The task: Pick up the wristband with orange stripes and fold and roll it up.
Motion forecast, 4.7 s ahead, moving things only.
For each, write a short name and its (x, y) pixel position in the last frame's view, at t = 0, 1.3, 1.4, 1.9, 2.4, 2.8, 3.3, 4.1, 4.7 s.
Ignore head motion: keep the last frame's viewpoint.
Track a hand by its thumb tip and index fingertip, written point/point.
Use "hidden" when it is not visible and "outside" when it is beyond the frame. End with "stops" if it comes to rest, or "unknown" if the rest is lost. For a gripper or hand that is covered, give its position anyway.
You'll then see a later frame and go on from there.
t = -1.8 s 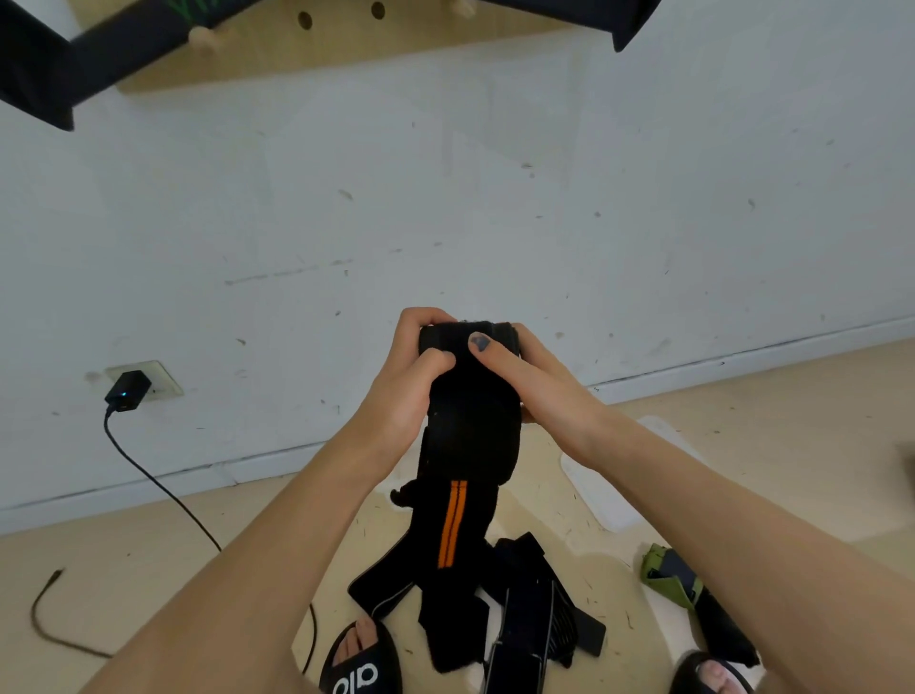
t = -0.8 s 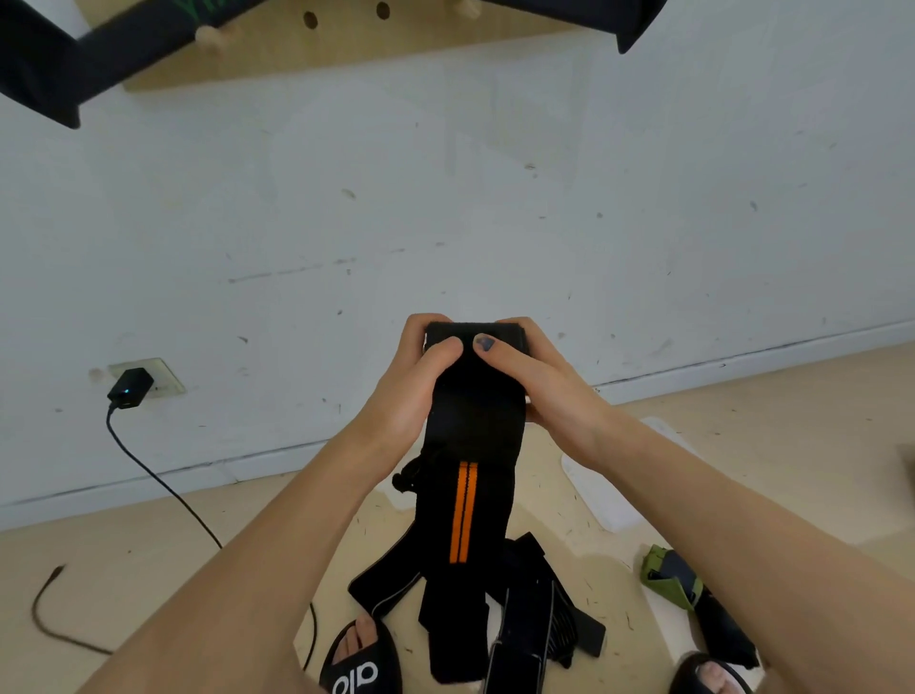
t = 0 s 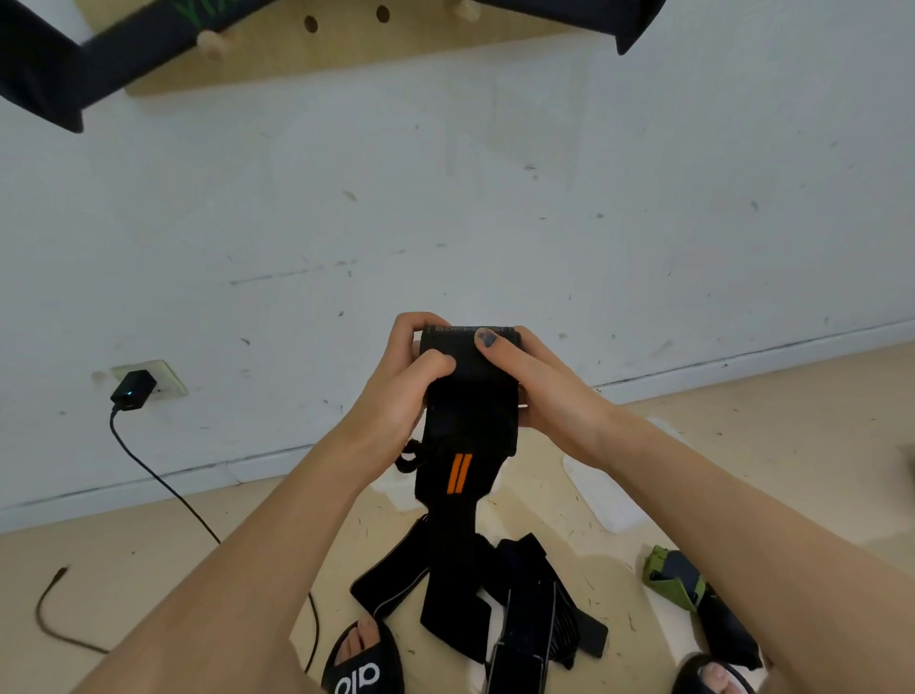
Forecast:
black wristband with orange stripes: (466, 422) (480, 405) (483, 400) (495, 387) (504, 373) (498, 376) (472, 397) (456, 382) (465, 390)
left hand: (447, 363)/(454, 331) (463, 349)/(458, 323) (452, 344)/(454, 338) (463, 388)/(469, 412) (481, 394)/(481, 417) (482, 383)/(457, 363) (425, 321)/(477, 347) (437, 350)/(458, 343) (447, 340)/(462, 345)
right hand: (472, 339)/(468, 345) (486, 332)/(484, 335) (495, 324)/(491, 329) (513, 307)/(515, 326) (527, 301)/(523, 319) (513, 306)/(511, 317) (478, 330)/(483, 333) (456, 362)/(465, 332) (463, 356)/(465, 343)

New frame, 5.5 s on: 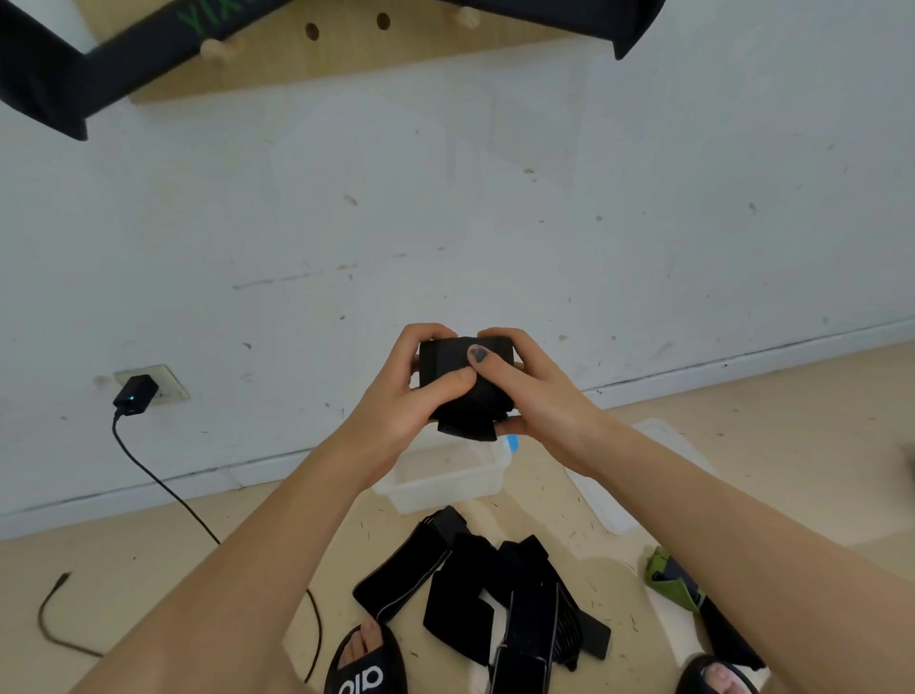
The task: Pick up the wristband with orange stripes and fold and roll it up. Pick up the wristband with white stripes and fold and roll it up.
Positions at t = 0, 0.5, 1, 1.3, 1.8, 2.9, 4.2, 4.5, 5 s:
black wristband with orange stripes: (466, 386) (472, 378) (471, 381) (466, 381) (484, 404) (647, 582) (655, 617) stops
black wristband with white stripes: (528, 627) (528, 627) (528, 627) (528, 627) (528, 627) (539, 653) (532, 646) (514, 570) (477, 526)
left hand: (467, 367)/(460, 340) (462, 342)/(466, 329) (460, 346)/(469, 341) (462, 355)/(487, 370) (490, 384)/(493, 384) (582, 571)/(563, 561) (528, 615)/(522, 629) (521, 524)/(512, 543) (476, 519)/(480, 521)
right hand: (472, 348)/(470, 342) (480, 359)/(481, 332) (468, 383)/(467, 341) (467, 397)/(465, 348) (469, 440)/(496, 381) (649, 614)/(656, 569) (563, 620)/(541, 583) (546, 532)/(514, 508) (512, 476)/(504, 473)

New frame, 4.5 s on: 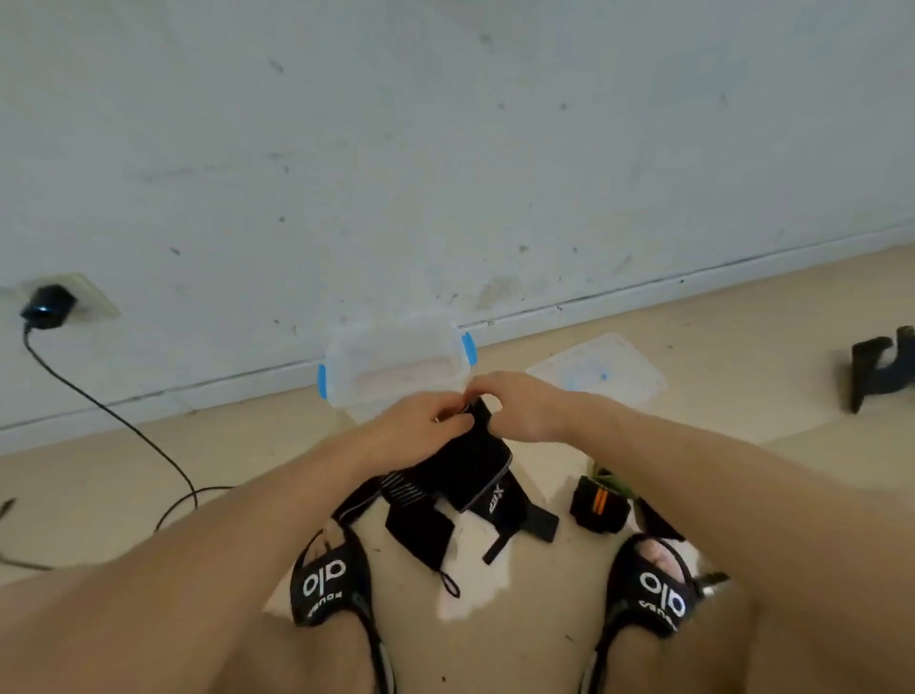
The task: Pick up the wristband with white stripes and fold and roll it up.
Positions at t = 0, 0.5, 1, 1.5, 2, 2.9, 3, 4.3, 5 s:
black wristband with white stripes: (465, 461) (422, 417) (418, 382) (420, 364) (319, 400) (259, 376) (258, 383) (333, 484) (340, 483)
black wristband with white stripes: (357, 501) (357, 501) (357, 501) (357, 501) (357, 501) (361, 472) (358, 469) (430, 375) (465, 386)
black wrist wrap with white logo and thumb loop: (419, 527) (419, 527) (419, 527) (419, 527) (419, 527) (419, 527) (419, 527) (389, 556) (372, 606)
left hand: (472, 416)/(461, 432) (422, 406)/(427, 409) (395, 410)/(414, 413) (415, 353)/(426, 335) (334, 333)/(323, 338) (239, 341)/(244, 349) (240, 343)/(246, 349) (369, 369)/(375, 398) (421, 413)/(419, 423)
right hand: (496, 423)/(466, 405) (459, 363)/(450, 359) (493, 284)/(496, 282) (420, 314)/(422, 310) (427, 418)/(424, 410) (389, 448)/(382, 446) (389, 446)/(379, 446) (434, 313)/(432, 318) (521, 306)/(515, 304)

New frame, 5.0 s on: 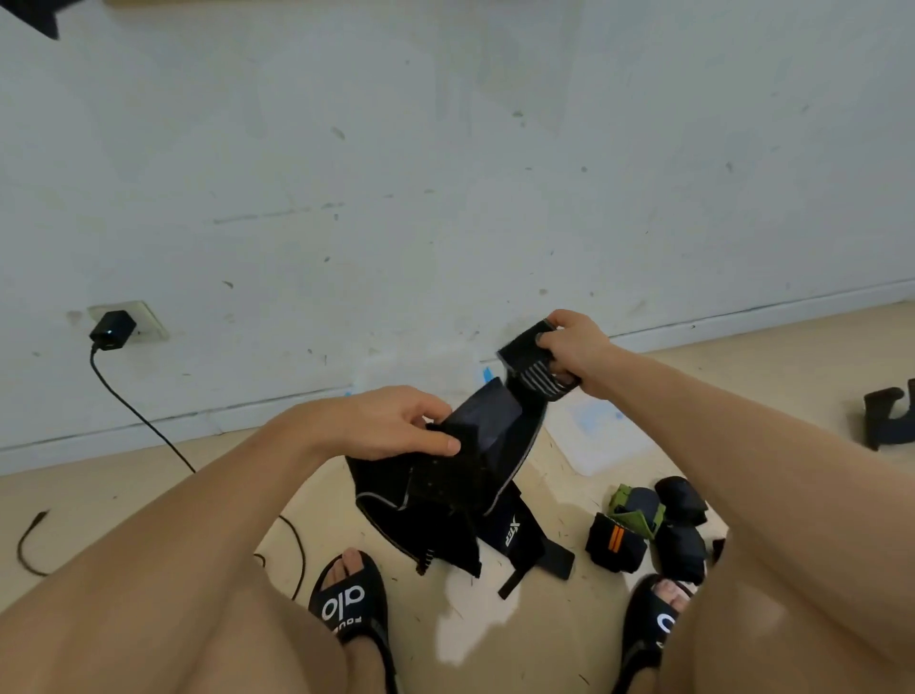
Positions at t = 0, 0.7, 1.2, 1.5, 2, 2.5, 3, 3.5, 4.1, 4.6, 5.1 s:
black wristband with white stripes: (386, 498) (390, 466) (396, 471) (378, 467) (405, 475) (354, 473) (391, 512) (382, 473) (400, 444) (441, 422) (401, 428)
black wristband with white stripes: (500, 415) (507, 352) (469, 365) (472, 362) (463, 420) (488, 396) (499, 409) (559, 422) (538, 397) (566, 441) (505, 398)
left hand: (459, 439)/(457, 447) (463, 394)/(446, 364) (449, 380)/(448, 397) (439, 381)/(449, 381) (467, 380)/(472, 378) (428, 409)/(433, 406) (439, 410)/(426, 415) (444, 402)/(426, 412) (456, 376)/(443, 402) (428, 308)/(424, 349) (402, 260)/(387, 316)
right hand: (547, 345)/(542, 344) (508, 318)/(504, 324) (522, 292)/(527, 301) (542, 288)/(548, 294) (480, 413)/(451, 380) (522, 386)/(505, 371) (507, 372)/(517, 381) (495, 383)/(499, 401) (509, 350)/(503, 360) (506, 338)/(503, 350) (460, 329)/(452, 339)

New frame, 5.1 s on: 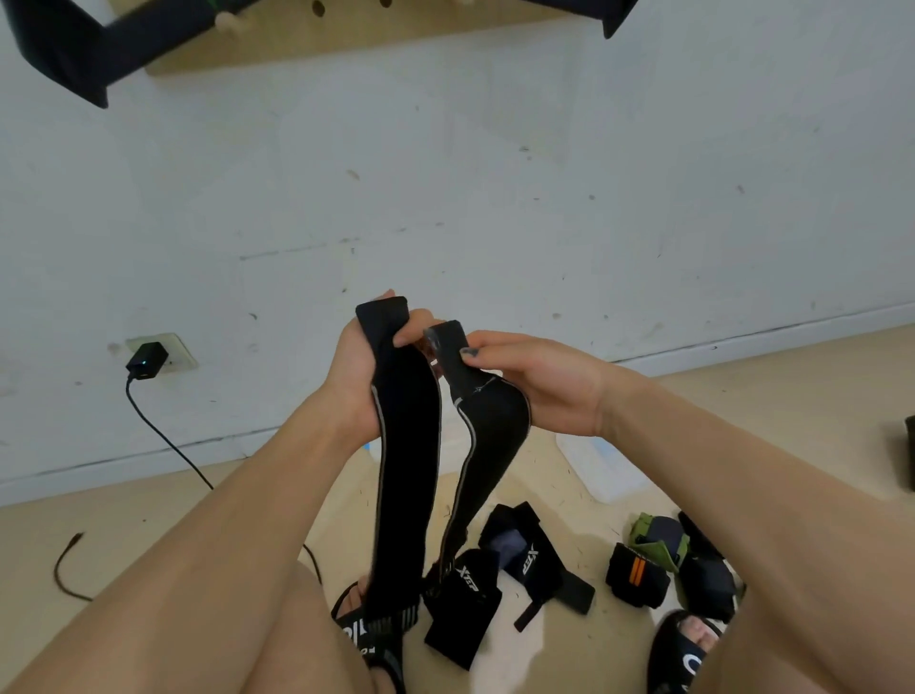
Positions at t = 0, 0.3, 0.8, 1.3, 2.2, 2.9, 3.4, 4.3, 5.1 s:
black wristband with white stripes: (406, 458) (405, 440) (435, 344) (435, 399) (449, 437) (476, 402) (422, 368) (421, 389) (449, 396)
black wristband with white stripes: (489, 436) (493, 483) (485, 445) (489, 427) (484, 443) (453, 409) (457, 415) (462, 408) (463, 409)
left hand: (407, 296)/(392, 350) (391, 299)/(385, 349) (441, 339)/(466, 358) (411, 353)/(444, 345) (482, 325)/(462, 337) (431, 306)/(443, 320) (418, 308)/(434, 308) (419, 298)/(438, 290) (442, 322)/(439, 287)
right hand: (462, 361)/(453, 372) (447, 382)/(438, 389) (487, 330)/(463, 337) (486, 325)/(474, 334) (472, 350)/(467, 353) (461, 338)/(444, 326) (451, 331)/(449, 344) (458, 331)/(443, 341) (460, 330)/(443, 337)

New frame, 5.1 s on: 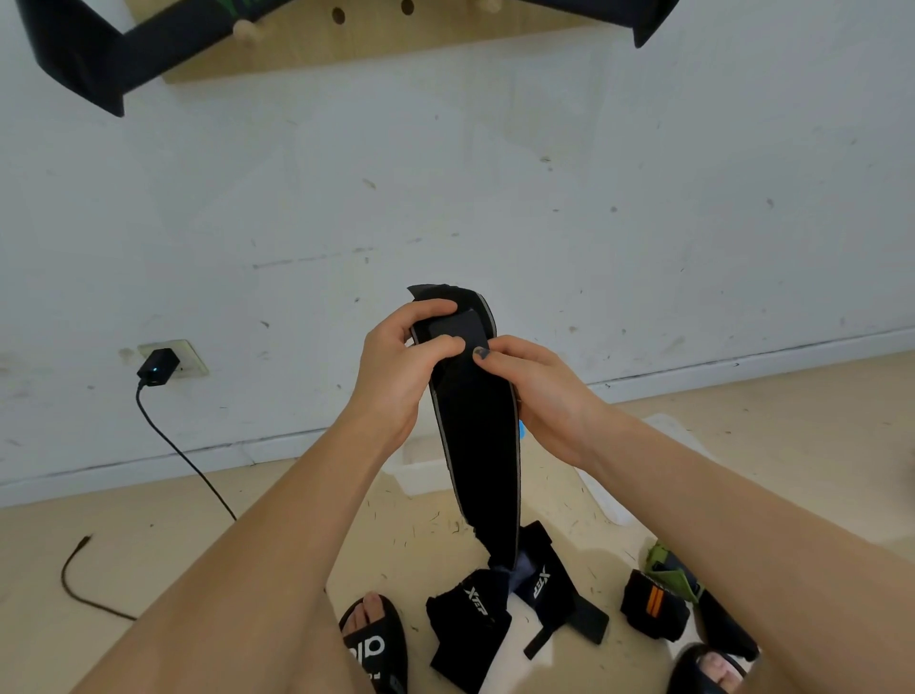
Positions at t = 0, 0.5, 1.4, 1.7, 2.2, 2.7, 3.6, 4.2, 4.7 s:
black wristband with white stripes: (465, 422) (464, 424) (460, 420) (471, 455) (490, 398) (482, 451) (483, 446) (468, 435) (499, 461)
black wristband with white stripes: (479, 436) (479, 438) (463, 427) (472, 455) (490, 398) (482, 451) (480, 446) (468, 435) (480, 441)
left hand: (459, 344)/(457, 306) (459, 345)/(458, 306) (423, 310)/(428, 295) (449, 310)/(453, 297) (463, 315)/(476, 325) (460, 313)/(472, 331) (415, 325)/(436, 333) (450, 362)/(464, 364) (460, 397)/(477, 396)
right hand: (477, 352)/(460, 359) (477, 353)/(460, 359) (463, 373)/(457, 381) (478, 329)/(459, 361) (499, 310)/(475, 336) (495, 320)/(471, 334) (469, 414)/(463, 405) (464, 418)/(452, 402) (479, 415)/(462, 408)

